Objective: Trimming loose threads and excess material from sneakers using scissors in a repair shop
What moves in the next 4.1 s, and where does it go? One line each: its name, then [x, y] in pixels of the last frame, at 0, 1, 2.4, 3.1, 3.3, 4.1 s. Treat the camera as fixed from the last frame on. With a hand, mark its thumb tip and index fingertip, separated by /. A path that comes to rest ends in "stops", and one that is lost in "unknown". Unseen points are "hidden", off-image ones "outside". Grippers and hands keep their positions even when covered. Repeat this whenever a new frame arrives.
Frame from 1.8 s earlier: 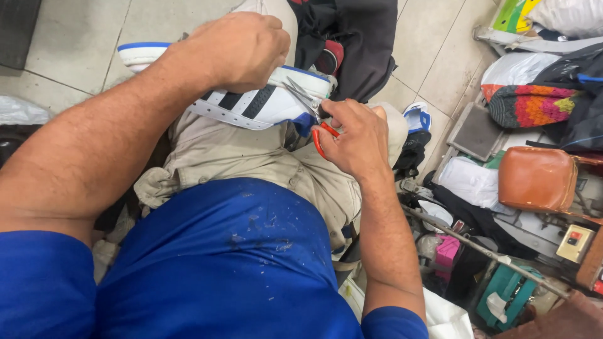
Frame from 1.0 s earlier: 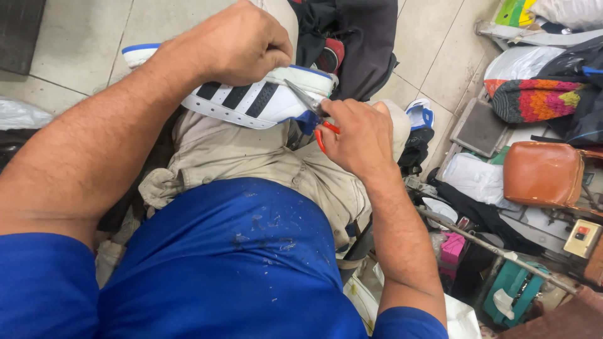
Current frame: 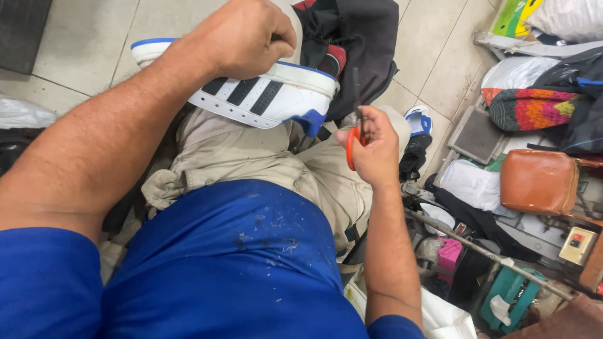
white sneaker with black stripes and blue trim: [240, 88] [258, 92] [279, 73] [281, 76] [270, 69] [259, 71]
orange-handled scissors: [357, 121] [335, 213] [349, 191] [361, 162] [360, 121] outside
left hand: [278, 45]/[282, 56] [270, 138]/[281, 59] [286, 58]/[293, 51] [270, 44]/[295, 52] [256, 51]/[276, 52] [279, 41]/[279, 47]
right hand: [336, 134]/[352, 112] [338, 221]/[336, 199] [352, 205]/[351, 187] [362, 173]/[360, 155] [357, 136]/[364, 117] outside

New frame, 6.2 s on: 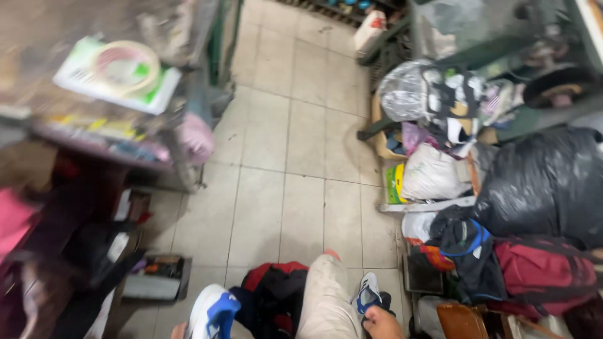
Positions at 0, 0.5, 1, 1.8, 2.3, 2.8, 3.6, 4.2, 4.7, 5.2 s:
white sneaker with black stripes and blue trim: hidden hidden [287, 101] outside outside outside outside outside [366, 14] [373, 64]
tan oval patch of material: hidden hidden hidden hidden hidden outside outside outside outside [287, 61]

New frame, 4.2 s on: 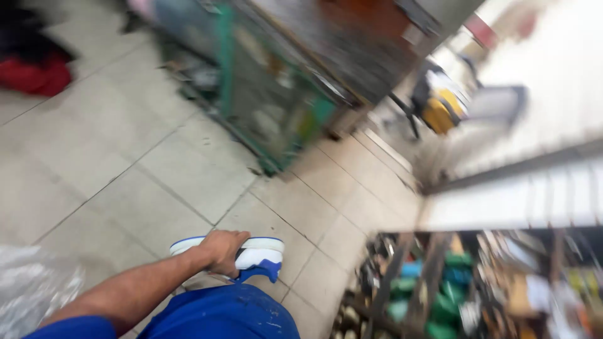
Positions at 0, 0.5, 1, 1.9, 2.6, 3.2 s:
white sneaker with black stripes and blue trim: [240, 255] [136, 199] [40, 137] outside outside outside
tan oval patch of material: outside [280, 195] [135, 45] outside outside outside
left hand: [236, 274]/[246, 241] [140, 210]/[129, 185] [52, 133]/[25, 152] outside outside outside

